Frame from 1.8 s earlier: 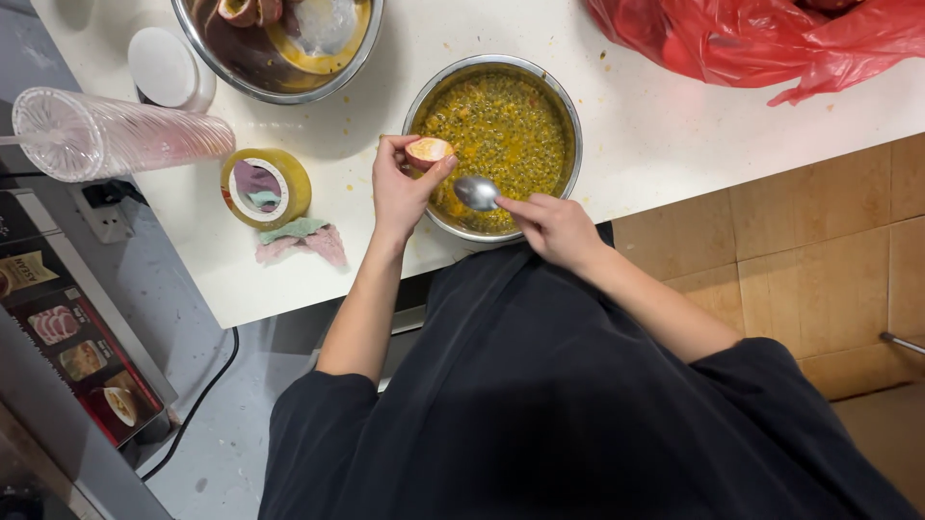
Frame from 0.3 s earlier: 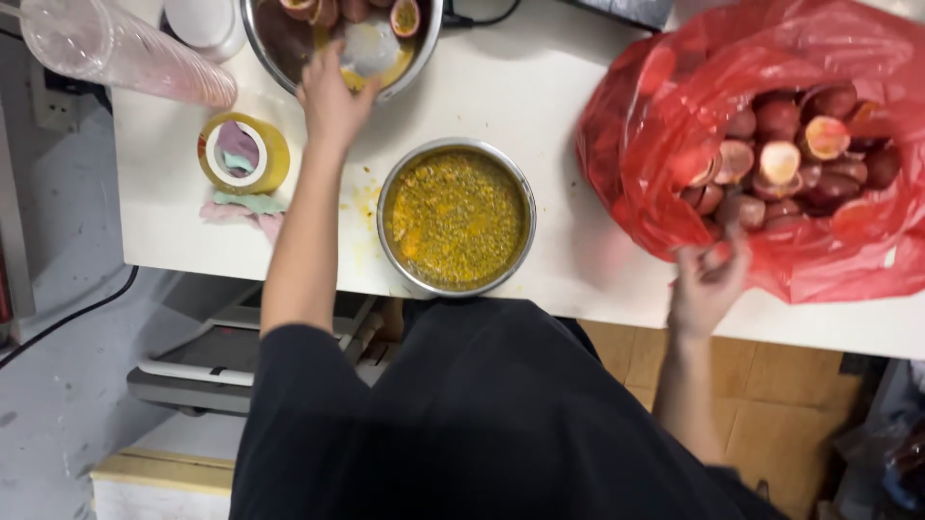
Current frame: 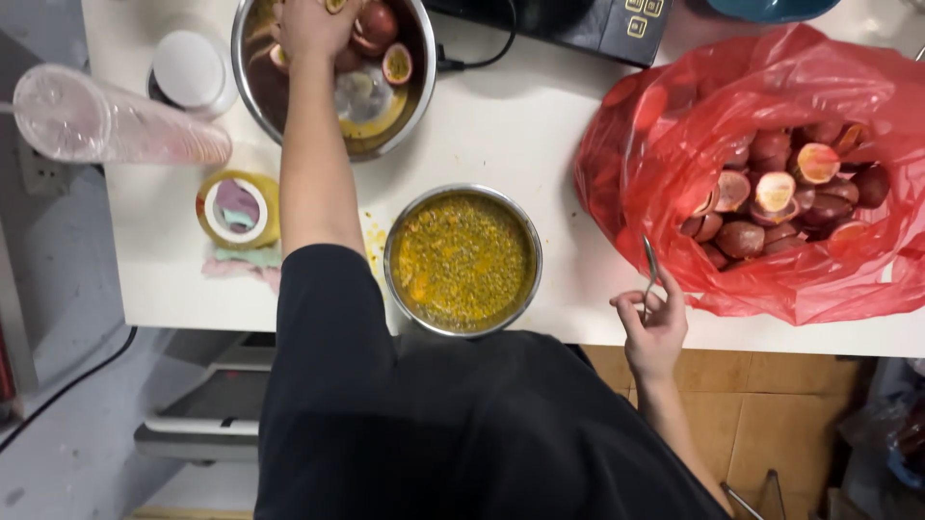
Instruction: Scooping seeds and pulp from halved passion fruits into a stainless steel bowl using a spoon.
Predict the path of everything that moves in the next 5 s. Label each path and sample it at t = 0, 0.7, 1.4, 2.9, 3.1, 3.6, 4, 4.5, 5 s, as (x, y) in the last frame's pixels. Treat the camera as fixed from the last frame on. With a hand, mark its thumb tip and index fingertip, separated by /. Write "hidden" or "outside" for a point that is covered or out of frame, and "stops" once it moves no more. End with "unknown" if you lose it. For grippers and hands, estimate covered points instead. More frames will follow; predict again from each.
metal spoon: (652, 274) (544, 275) (507, 303) (511, 294) (512, 291) (514, 290) (515, 305) stops
passion fruit half: (334, 6) (438, 221) (468, 280) (484, 272) (488, 271) (492, 278) (495, 281) (488, 282) (479, 279)
left hand: (358, 1)/outside (451, 241)/(438, 204) (450, 255)/(470, 258) (483, 259)/(494, 259) (488, 264)/(503, 264) (491, 271)/(504, 270) (492, 271)/(505, 271) (479, 263)/(496, 267) (473, 264)/(489, 265)
right hand: (620, 300)/(655, 267) (539, 312)/(556, 284) (524, 326)/(518, 302) (530, 313)/(519, 301) (531, 312)/(520, 293) (529, 312)/(517, 299) (530, 317)/(517, 313) (537, 333)/(517, 315) (527, 323)/(514, 308)

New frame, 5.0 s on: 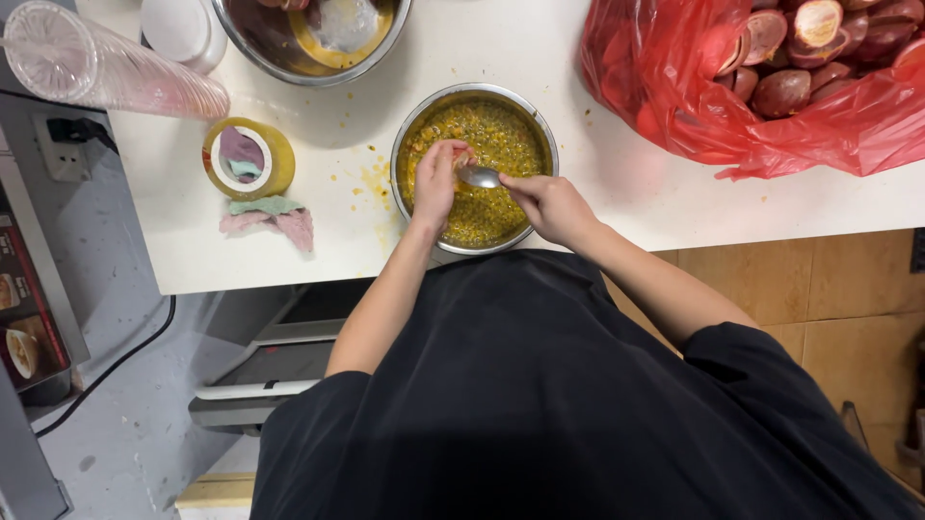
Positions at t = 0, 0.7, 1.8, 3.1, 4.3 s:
metal spoon: (491, 179) (492, 176) (434, 211) (430, 213) (429, 201)
passion fruit half: (460, 162) (461, 158) (399, 195) (394, 192) (390, 186)
left hand: (450, 143)/(468, 145) (455, 147)/(471, 146) (396, 184)/(399, 174) (390, 179)/(396, 169) (387, 172)/(396, 165)
right hand: (512, 194)/(497, 180) (509, 198)/(495, 189) (461, 229)/(438, 211) (463, 231)/(437, 213) (453, 220)/(436, 202)

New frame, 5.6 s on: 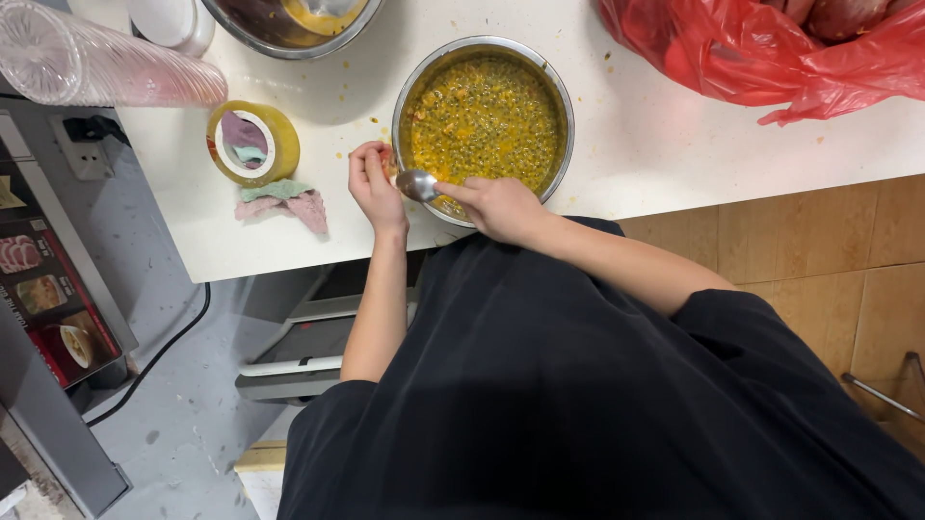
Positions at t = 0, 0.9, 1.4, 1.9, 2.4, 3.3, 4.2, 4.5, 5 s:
metal spoon: (428, 188) (445, 161) (446, 183) (451, 181) (449, 178) (457, 180) (452, 178) (439, 157) hidden
passion fruit half: (387, 168) (410, 158) (406, 158) (411, 166) (409, 168) (389, 165) (374, 177) (432, 178) (620, 102)
left hand: (371, 152)/(384, 149) (391, 136)/(406, 137) (373, 134)/(410, 132) (374, 143)/(413, 144) (370, 139)/(413, 145) (364, 152)/(393, 148) (333, 170)/(370, 151) (394, 146)/(427, 136) (409, 137)/(443, 129)
right hand: (465, 204)/(438, 184) (474, 188)/(458, 171) (480, 206)/(456, 185) (485, 202)/(458, 184) (490, 196)/(458, 180) (485, 197)/(465, 184) (478, 193)/(460, 181) (450, 227)/(466, 127) (588, 133)/(657, 34)

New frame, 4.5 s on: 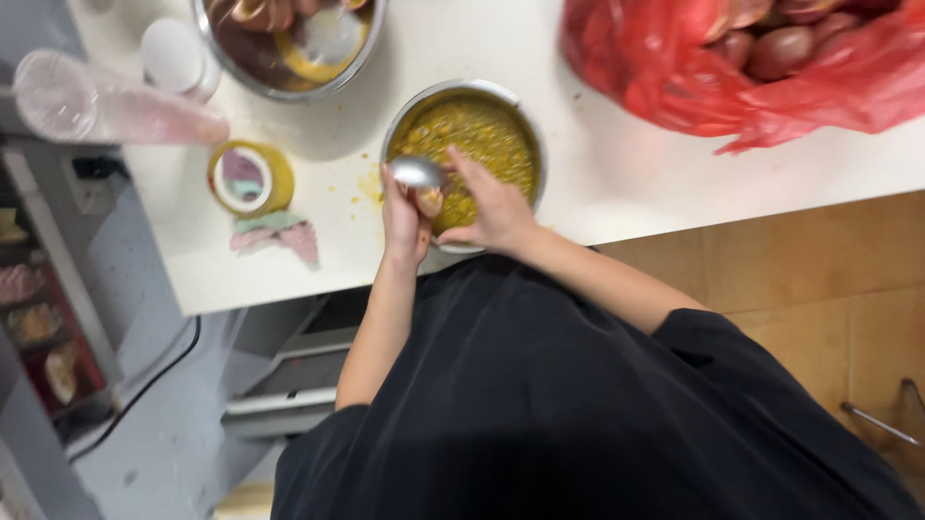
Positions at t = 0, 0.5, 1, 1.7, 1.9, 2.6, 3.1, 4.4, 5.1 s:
metal spoon: (429, 173) hidden hidden outside (559, 44) (463, 180) (471, 189) (474, 177) (470, 187)
passion fruit half: (425, 198) (589, 120) hidden hidden hidden hidden hidden hidden hidden
passion fruit half: hidden hidden outside outside (313, 29) (433, 188) (448, 192) (445, 160) (445, 166)
left hand: (389, 169)/(419, 160) (403, 159)/(433, 152) (278, 5)/(260, 6) outside (345, 32)/(302, 17) (466, 192)/(431, 158) (435, 165)/(455, 162) (449, 140)/(462, 152) (445, 144)/(462, 151)
right hand: (441, 239)/(453, 145) (563, 148)/(617, 62) outside (655, 21)/outside (562, 90)/(570, 40) (495, 197)/(475, 180) (502, 206)/(480, 188) (498, 194)/(481, 183) (496, 199)/(479, 186)

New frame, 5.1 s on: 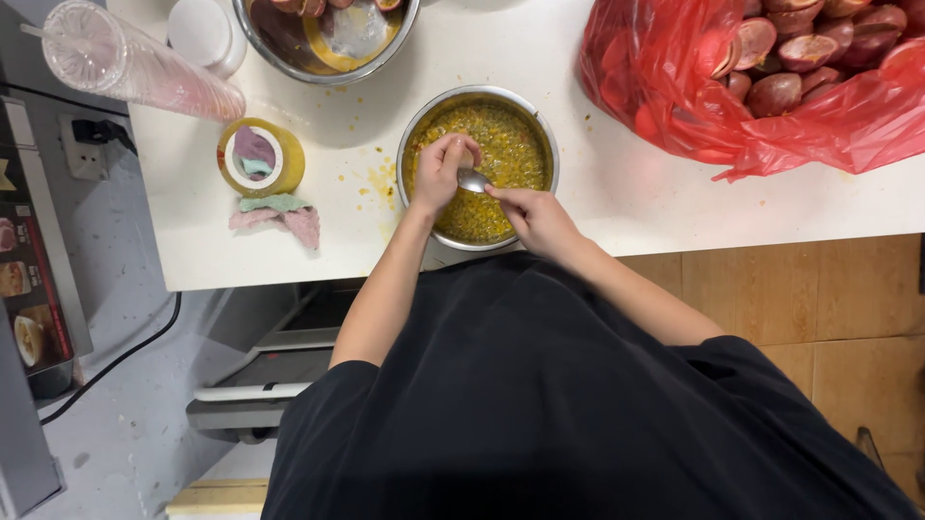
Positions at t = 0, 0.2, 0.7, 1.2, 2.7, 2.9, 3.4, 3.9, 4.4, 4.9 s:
metal spoon: (483, 185) (493, 185) (475, 181) (470, 197) (478, 189) (466, 200) (437, 206) (458, 190) (431, 203) (465, 189)
passion fruit half: (461, 162) (457, 167) (451, 168) (443, 168) (434, 178) (414, 188) (401, 185) (399, 180) (393, 186) (418, 181)
left hand: (463, 141)/(477, 151) (453, 145)/(470, 154) (445, 144)/(462, 152) (435, 144)/(451, 153) (448, 170)/(450, 167) (425, 177)/(425, 170) (398, 170)/(405, 165) (393, 164)/(404, 159) (388, 171)/(397, 164) (423, 170)/(429, 163)
right hand: (506, 200)/(491, 185) (512, 207)/(493, 191) (500, 206)/(479, 190) (493, 216)/(474, 199) (506, 208)/(491, 195) (491, 218)/(473, 200) (466, 227)/(440, 210) (480, 215)/(461, 195) (461, 228)/(437, 206) (489, 211)/(474, 187)

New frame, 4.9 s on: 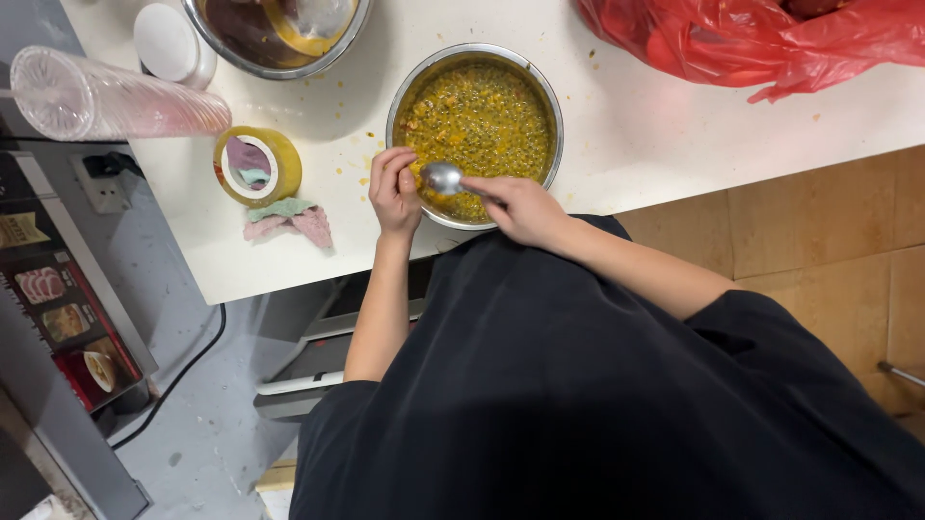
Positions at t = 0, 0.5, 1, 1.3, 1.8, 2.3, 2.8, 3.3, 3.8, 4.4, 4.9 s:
metal spoon: (454, 181) (436, 195) (435, 198) (462, 168) (467, 125) (597, 36) outside (624, 29) (464, 118) (483, 167) (494, 138)
passion fruit half: (405, 179) (401, 185) (390, 182) (384, 172) (486, 166) hidden hidden hidden hidden hidden hidden
passion fruit half: hidden hidden hidden hidden outside outside outside outside (343, 129) (418, 210) (435, 187)
left hand: (407, 167)/(413, 156) (403, 174)/(403, 162) (386, 173)/(390, 158) (356, 163)/(380, 147) (429, 149)/(461, 135) outside outside outside (457, 131)/(415, 93) (472, 176)/(459, 137) (478, 173)/(464, 115)
right hand: (485, 199)/(462, 176) (468, 213)/(441, 197) (467, 216)/(438, 199) (485, 194)/(463, 167) (486, 188)/(506, 90) outside outside (597, 51)/outside (504, 137)/(484, 117) (516, 176)/(497, 164) (527, 158)/(508, 141)

